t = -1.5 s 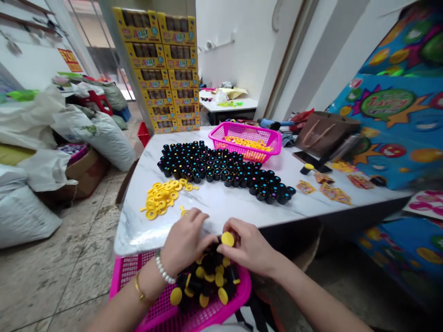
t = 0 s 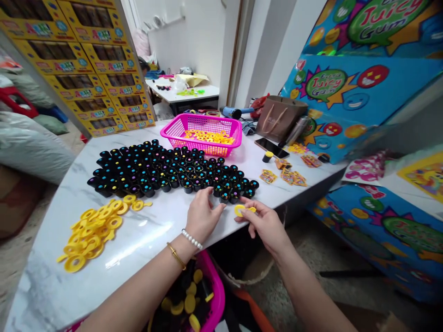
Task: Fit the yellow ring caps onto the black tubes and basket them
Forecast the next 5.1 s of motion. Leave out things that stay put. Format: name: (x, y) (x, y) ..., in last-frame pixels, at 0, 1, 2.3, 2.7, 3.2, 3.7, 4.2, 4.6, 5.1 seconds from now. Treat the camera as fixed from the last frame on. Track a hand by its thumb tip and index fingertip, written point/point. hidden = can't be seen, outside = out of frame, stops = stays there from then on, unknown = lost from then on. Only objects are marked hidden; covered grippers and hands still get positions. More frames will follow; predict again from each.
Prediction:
yellow ring cap: (240, 210) (207, 227) (203, 229) (204, 228) (204, 228) (201, 240) (195, 242) (178, 311) hidden
black tube with blue dot: hidden (204, 231) (204, 231) (204, 232) (204, 231) (202, 241) (194, 244) (179, 314) hidden
left hand: (221, 204)/(215, 190) (210, 237)/(211, 226) (211, 237)/(209, 234) (207, 234)/(209, 233) (209, 239)/(210, 223) (206, 245)/(206, 237) (200, 254)/(201, 249) (192, 317)/(187, 292) (147, 218)/(145, 205)
right hand: (241, 209)/(244, 213) (211, 225)/(218, 236) (208, 225)/(214, 236) (207, 224)/(214, 234) (207, 227)/(213, 235) (213, 233)/(215, 236) (192, 241)/(202, 239) (186, 295)/(192, 298) (191, 271)/(198, 280)

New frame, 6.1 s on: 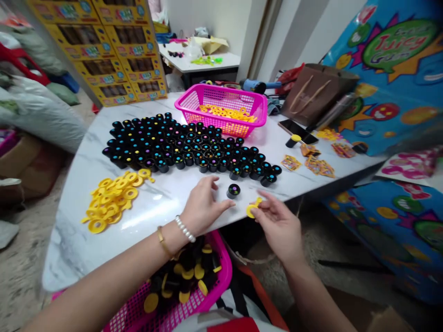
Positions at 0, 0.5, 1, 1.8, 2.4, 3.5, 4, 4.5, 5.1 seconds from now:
yellow ring cap: (252, 210) (223, 211) (198, 207) (198, 208) (198, 208) hidden hidden hidden hidden
black tube with purple dot: (233, 191) (197, 207) (195, 209) (196, 211) (195, 212) hidden hidden hidden hidden
yellow ring cap: (145, 173) (145, 173) (145, 173) (145, 173) (145, 173) (175, 193) (197, 214) (216, 212) (199, 201)
black tube with blue dot: hidden hidden hidden hidden hidden (199, 168) (199, 168) (200, 178) (193, 204)
left hand: (234, 203)/(222, 182) (199, 215)/(199, 204) (201, 215)/(201, 209) (200, 205)/(200, 209) (205, 215)/(204, 212) (168, 211)/(177, 198) (193, 182)/(190, 175) (201, 184)/(198, 178) (196, 212)/(196, 201)
right hand: (251, 209)/(254, 195) (222, 207)/(228, 206) (193, 200)/(203, 200) (194, 199)/(202, 200) (193, 206)/(200, 201) (196, 229)/(196, 234) (201, 217)/(196, 214) (211, 217)/(209, 219) (190, 193)/(198, 194)

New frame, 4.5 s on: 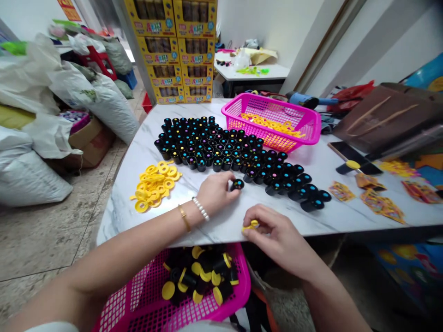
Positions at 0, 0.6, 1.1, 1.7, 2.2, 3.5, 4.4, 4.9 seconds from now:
yellow ring cap: (252, 224) (234, 207) (234, 206) (234, 211) (234, 209) (231, 215) (231, 215) (226, 270)
black tube with blue dot: (237, 184) (228, 209) (227, 209) (231, 214) (231, 211) (226, 217) (224, 217) (224, 278)
left hand: (238, 191)/(235, 184) (230, 218)/(231, 207) (230, 217)/(230, 208) (235, 200)/(230, 209) (233, 202)/(231, 211) (239, 220)/(237, 209) (237, 223)/(231, 215) (199, 220)/(199, 208)
right hand: (248, 228)/(246, 230) (230, 198)/(236, 201) (230, 199)/(235, 203) (232, 198)/(238, 206) (233, 204)/(240, 208) (232, 209)/(238, 211) (228, 209)/(235, 209) (220, 265)/(222, 258)

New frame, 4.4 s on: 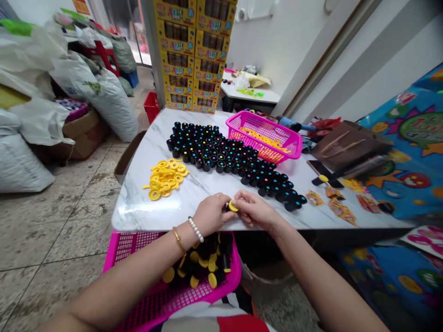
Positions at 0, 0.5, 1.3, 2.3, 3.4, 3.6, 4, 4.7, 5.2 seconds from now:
yellow ring cap: (233, 207) (229, 247) (228, 247) hidden hidden hidden hidden hidden hidden
black tube with blue dot: (228, 207) (228, 253) (229, 257) hidden hidden hidden hidden hidden hidden
yellow ring cap: hidden hidden (214, 200) (248, 216) (241, 200) stops
left hand: (237, 215)/(231, 209) (207, 209)/(206, 200) (209, 199)/(214, 196) (243, 193)/(239, 183) (242, 208)/(242, 201) (244, 208)/(241, 203) (242, 209)/(239, 205) (245, 199)/(245, 199) (247, 203)/(243, 201)
right hand: (232, 202)/(236, 203) (223, 246)/(223, 241) (229, 216)/(225, 212) (244, 209)/(240, 211) (241, 195)/(240, 196) (242, 198)/(245, 201) stops

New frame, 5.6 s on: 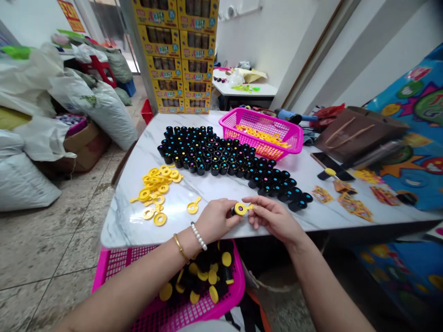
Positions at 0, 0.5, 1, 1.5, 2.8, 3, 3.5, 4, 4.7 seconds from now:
yellow ring cap: (192, 207) (192, 207) (192, 207) (192, 207) hidden hidden (193, 220) (227, 221) (206, 216)
black tube with blue dot: hidden hidden hidden hidden (227, 193) (207, 186) (205, 189) (205, 189) (198, 219)
black tube with blue dot: hidden hidden hidden hidden (235, 197) (215, 187) stops
bunch of black tubes: hidden hidden hidden hidden (249, 197) (228, 187) stops
right hand: (253, 206)/(245, 200) (239, 207)/(238, 207) (240, 217)/(237, 212) (287, 240)/(293, 228) (240, 204)/(245, 186) (220, 194)/(226, 177) (233, 229)/(230, 221) (226, 223)/(223, 214) (205, 214)/(211, 214)

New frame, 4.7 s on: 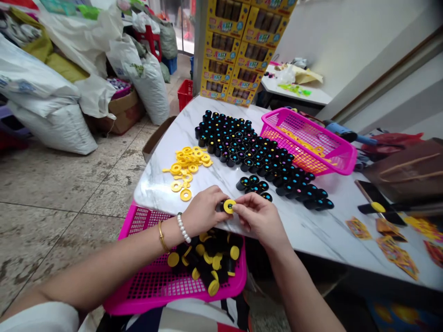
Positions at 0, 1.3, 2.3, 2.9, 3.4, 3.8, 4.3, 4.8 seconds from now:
yellow ring cap: (230, 207) (230, 212) (222, 252) (235, 252) stops
black tube with blue dot: (221, 207) (223, 213) (221, 257) (232, 262) stops
black tube with blue dot: (243, 184) (243, 184) (243, 184) (243, 184) (233, 192) (220, 198) (222, 198) (226, 203)
yellow ring cap: (186, 195) (186, 195) (186, 195) (240, 214) (251, 219) (228, 198) (227, 196) (233, 199)
yellow ring cap: (176, 186) (176, 186) (176, 186) (238, 206) (237, 213) (237, 213) (237, 213) hidden
left hand: (232, 213)/(232, 207) (236, 222)/(232, 215) (200, 224)/(202, 200) (236, 209)/(235, 213) (235, 199)/(236, 190) (226, 203)/(229, 197) (230, 198)/(228, 199) (232, 213)/(232, 202)
right hand: (234, 204)/(238, 206) (245, 218)/(241, 205) (221, 250)/(221, 248) (242, 216)/(236, 212) (255, 217)/(249, 210) (231, 193)/(230, 193) (229, 191)/(235, 196) (233, 195)/(238, 199)

